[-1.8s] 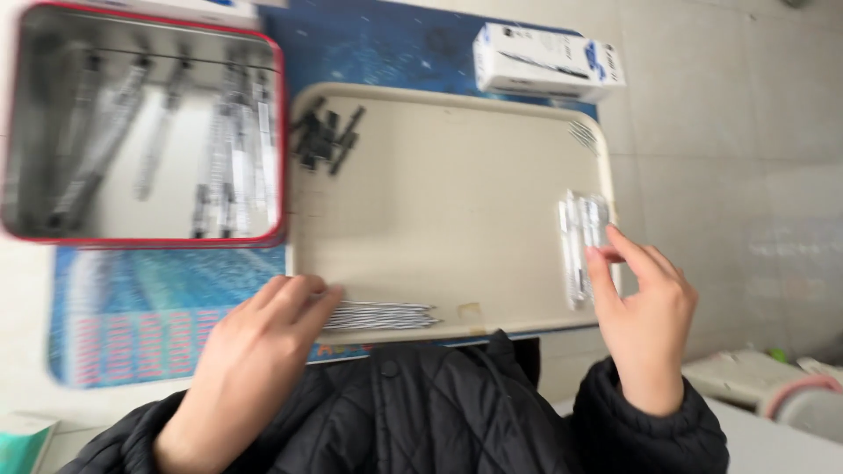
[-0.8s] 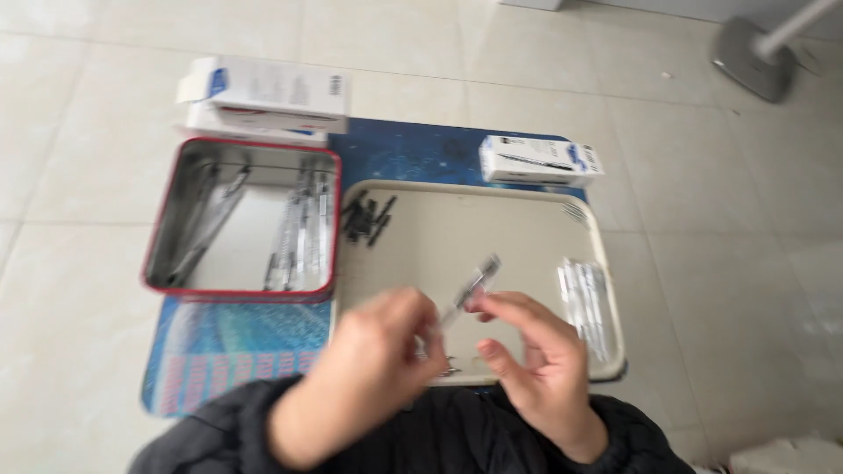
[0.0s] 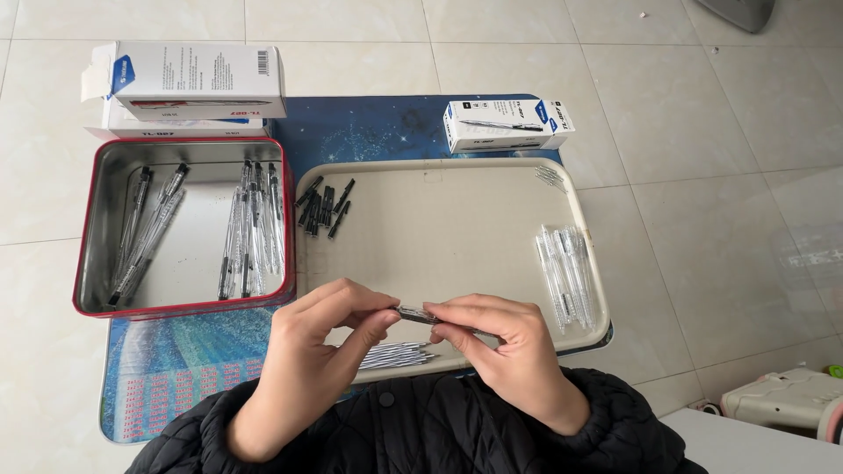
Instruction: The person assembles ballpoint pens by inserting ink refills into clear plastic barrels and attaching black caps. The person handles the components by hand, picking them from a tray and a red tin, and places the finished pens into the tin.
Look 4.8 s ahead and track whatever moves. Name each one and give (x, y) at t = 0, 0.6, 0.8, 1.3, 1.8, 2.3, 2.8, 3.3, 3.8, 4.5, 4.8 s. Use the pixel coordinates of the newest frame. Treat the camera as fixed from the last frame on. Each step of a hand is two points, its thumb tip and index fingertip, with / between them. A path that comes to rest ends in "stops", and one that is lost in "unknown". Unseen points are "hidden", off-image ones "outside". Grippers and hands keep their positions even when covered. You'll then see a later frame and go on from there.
clear pen barrel: (445, 321) (454, 309) (460, 306) (460, 283) (479, 256) (486, 320) (589, 217) (594, 206) (579, 273) hidden hidden
clear pen barrel: hidden hidden hidden hidden hidden hidden hidden hidden hidden (240, 233) (194, 180)
black pen cap: (411, 313) (363, 280) (342, 213) stops
thin ink refill: hidden hidden hidden hidden (391, 304) (411, 324) (403, 287) (393, 299) (386, 331) (375, 346) (375, 346)
left hand: (393, 314)/(393, 315) (319, 284)/(326, 302) (323, 233)/(317, 229) (401, 304)/(428, 278) (367, 323)/(376, 335) (373, 341)/(380, 343) (360, 312)/(361, 315) (349, 315)/(352, 309) (328, 349)/(346, 333) (220, 251)/(212, 255) (184, 213)/(172, 227)
right hand: (435, 331)/(425, 308) (449, 320)/(440, 299) (455, 314)/(447, 296) (446, 296)/(431, 297) (447, 278)/(437, 286) (451, 332)/(441, 291) (549, 215)/(562, 227) (590, 208)/(584, 183) (582, 273)/(583, 252) (471, 303)/(472, 256) (474, 300)/(469, 272)

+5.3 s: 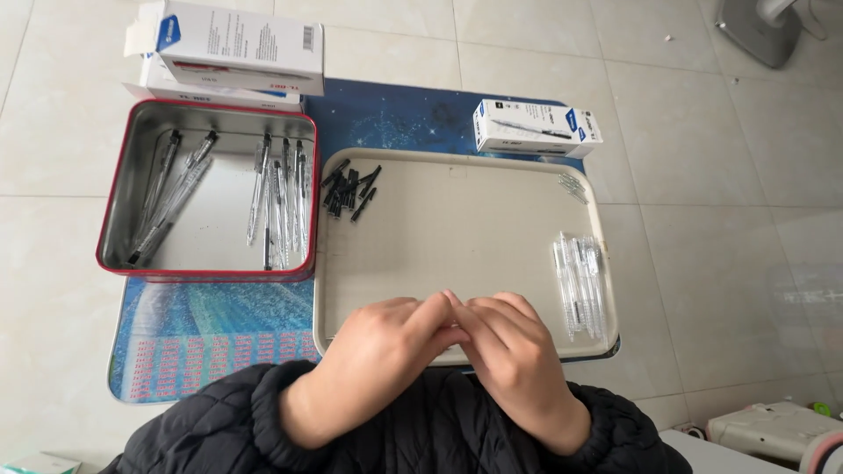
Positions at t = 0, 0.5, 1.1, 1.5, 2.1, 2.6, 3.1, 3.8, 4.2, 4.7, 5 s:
clear pen barrel: (336, 227) (453, 314) (458, 320) (460, 322) (484, 293) (494, 277) (435, 272) (494, 287) (478, 295) (486, 275) (567, 267)
black pen cap: hidden (428, 315) (430, 321) (425, 320) (382, 217) (368, 204) stops
left hand: (464, 335)/(434, 325) (409, 321)/(410, 313) (411, 326)/(411, 318) (408, 322)/(395, 327) (369, 235)/(367, 241) (418, 331)/(445, 293) (408, 307)/(410, 297) (403, 301)/(400, 281) (402, 302)/(402, 288) (408, 309)/(412, 302) (398, 303)/(401, 297)
right hand: (454, 321)/(447, 293) (465, 319)/(462, 297) (458, 322)/(459, 301) (466, 321)/(458, 308) (481, 297)/(481, 285) (477, 286)/(459, 290) (443, 317)/(533, 235) (479, 288)/(473, 281) (449, 294)/(444, 286) (477, 270)/(470, 272) (573, 255)/(556, 254)

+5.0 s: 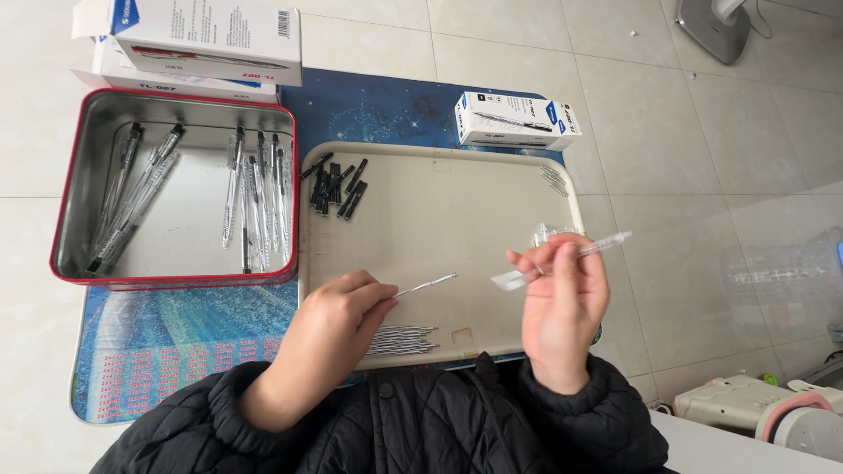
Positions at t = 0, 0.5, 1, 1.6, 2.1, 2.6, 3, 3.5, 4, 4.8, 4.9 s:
clear pen barrel: (561, 261) (551, 267) (590, 185) (577, 268) hidden hidden hidden hidden hidden hidden hidden
clear pen barrel: (233, 187) (233, 187) (233, 187) (233, 187) (233, 187) (212, 170) (450, 287) (451, 317) (455, 319) (458, 298) (463, 292)
black pen cap: hidden hidden hidden hidden hidden hidden (465, 234) (416, 306) (409, 305) (360, 278) (334, 236)
thin ink refill: (419, 286) (391, 293) (388, 306) (381, 319) hidden hidden hidden hidden hidden hidden hidden
left hand: (392, 302)/(394, 295) (355, 308)/(364, 305) (353, 316)/(360, 307) (327, 345)/(356, 322) (226, 232)/(214, 236) (220, 231)/(212, 234) (436, 330)/(418, 348) (398, 303)/(400, 297) (391, 313)/(398, 301) (317, 267)/(322, 280) (304, 239)/(305, 258)
right hand: (568, 249)/(551, 248) (509, 259)/(503, 256) (560, 182)/(573, 174) (569, 272)/(572, 263) (554, 276)/(571, 245) (484, 296)/(492, 262) (442, 301)/(480, 230) (438, 324)/(421, 295) (435, 324)/(423, 301) (450, 306)/(438, 285) (454, 296)/(442, 283)

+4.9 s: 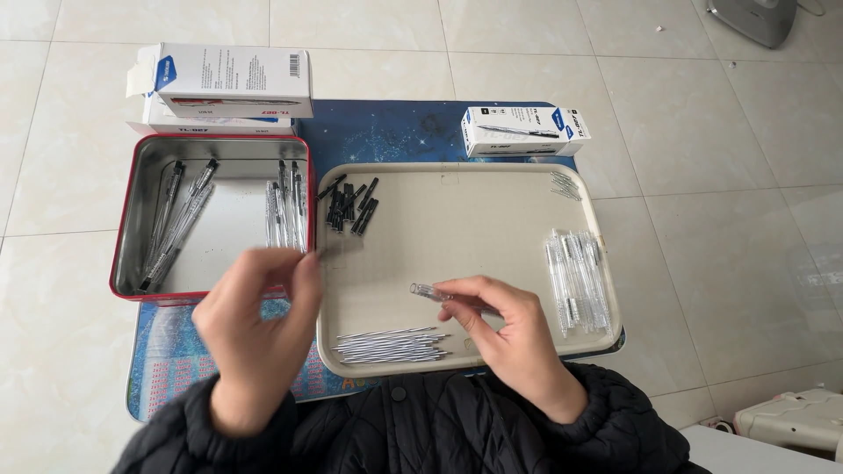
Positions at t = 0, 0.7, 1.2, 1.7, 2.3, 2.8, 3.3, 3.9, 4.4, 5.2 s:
clear pen barrel: (454, 300) (473, 274) (468, 275) (485, 270) (577, 252) (602, 255) (580, 269) hidden hidden hidden
clear pen barrel: hidden (266, 233) (266, 233) (266, 233) (266, 233) (266, 233) (266, 233) (263, 229) (265, 227) (443, 335)
thin ink refill: hidden hidden hidden (454, 283) (415, 294) (393, 321) (395, 320) (388, 325) stops
left hand: (303, 257)/(304, 274) (414, 318)/(418, 312) (404, 301)/(392, 265) (412, 312)/(409, 291) (388, 305)/(387, 299) (374, 331)/(372, 323) (377, 333)/(371, 328) (248, 252)/(237, 259) (261, 236)/(241, 259) (395, 340)/(394, 334)
right hand: (446, 305)/(434, 292) (425, 307)/(417, 304) (469, 280)/(462, 266) (478, 267)/(472, 265) (589, 241)/(575, 243) (587, 255)/(596, 247) (566, 277)/(582, 262) (521, 289)/(525, 276) (493, 295)/(496, 281) (449, 339)/(442, 314)

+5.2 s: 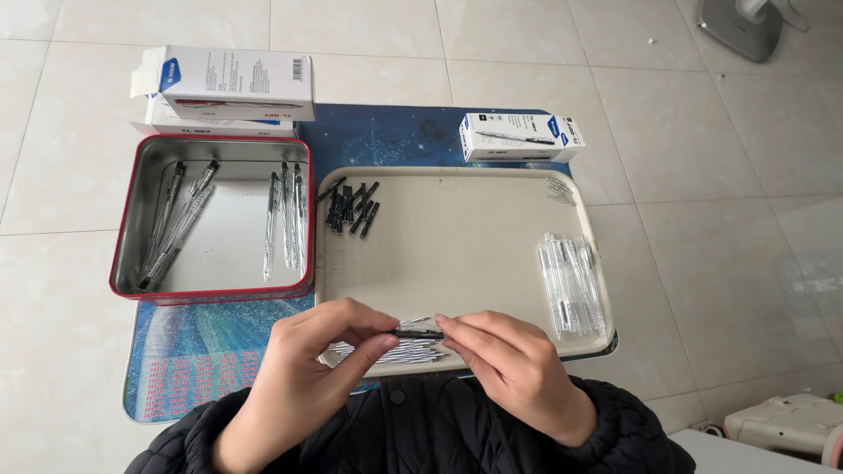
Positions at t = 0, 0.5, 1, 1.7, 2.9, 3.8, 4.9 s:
clear pen barrel: (441, 336) (441, 334) (448, 320) (451, 302) (576, 215) (582, 280) hidden
black pen cap: (415, 334) (413, 334) (384, 317) hidden hidden hidden hidden
thin ink refill: hidden hidden hidden (424, 301) (382, 297) (393, 321) hidden
left hand: (394, 341)/(393, 335) (396, 344)/(393, 336) (354, 306)/(352, 327) (377, 247)/(382, 241) (353, 306)/(362, 303) (382, 333)/(377, 330) (226, 223)/(241, 204)
right hand: (446, 341)/(441, 315) (441, 340)/(437, 317) (462, 317)/(444, 308) (472, 302)/(451, 300) (551, 208)/(587, 236) (578, 286)/(581, 281) (485, 303)/(488, 280)

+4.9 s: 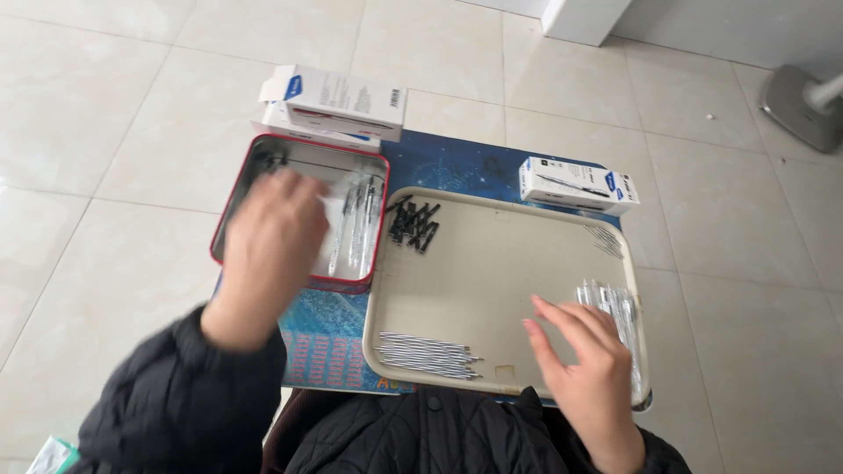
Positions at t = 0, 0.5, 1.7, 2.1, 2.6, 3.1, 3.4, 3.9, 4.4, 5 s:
clear pen barrel: hidden (483, 328) (527, 311) (532, 297) (524, 280) (532, 309) (538, 326) (626, 261) (609, 220) (629, 306)
black pen cap: hidden (461, 330) (426, 249) hidden hidden hidden hidden hidden hidden hidden
thin ink refill: hidden hidden hidden hidden (469, 294) (474, 305) (474, 316) (455, 302) (453, 310) (438, 321)
left hand: (311, 211)/(327, 197) (482, 341)/(469, 326) (419, 268)/(416, 264) (454, 249)/(440, 251) (437, 309)/(448, 313) (427, 309)/(442, 308) (434, 318)/(442, 319) (424, 306)/(429, 302) (420, 311)/(426, 309) (409, 321)/(411, 313)
right hand: (529, 324)/(536, 302) (492, 337)/(486, 313) (512, 319)/(518, 307) (526, 302)/(510, 302) (519, 288)/(521, 313) (508, 323)/(501, 276) (532, 331)/(492, 311) (589, 259)/(591, 254) (591, 234)/(596, 236) (642, 333)/(639, 315)

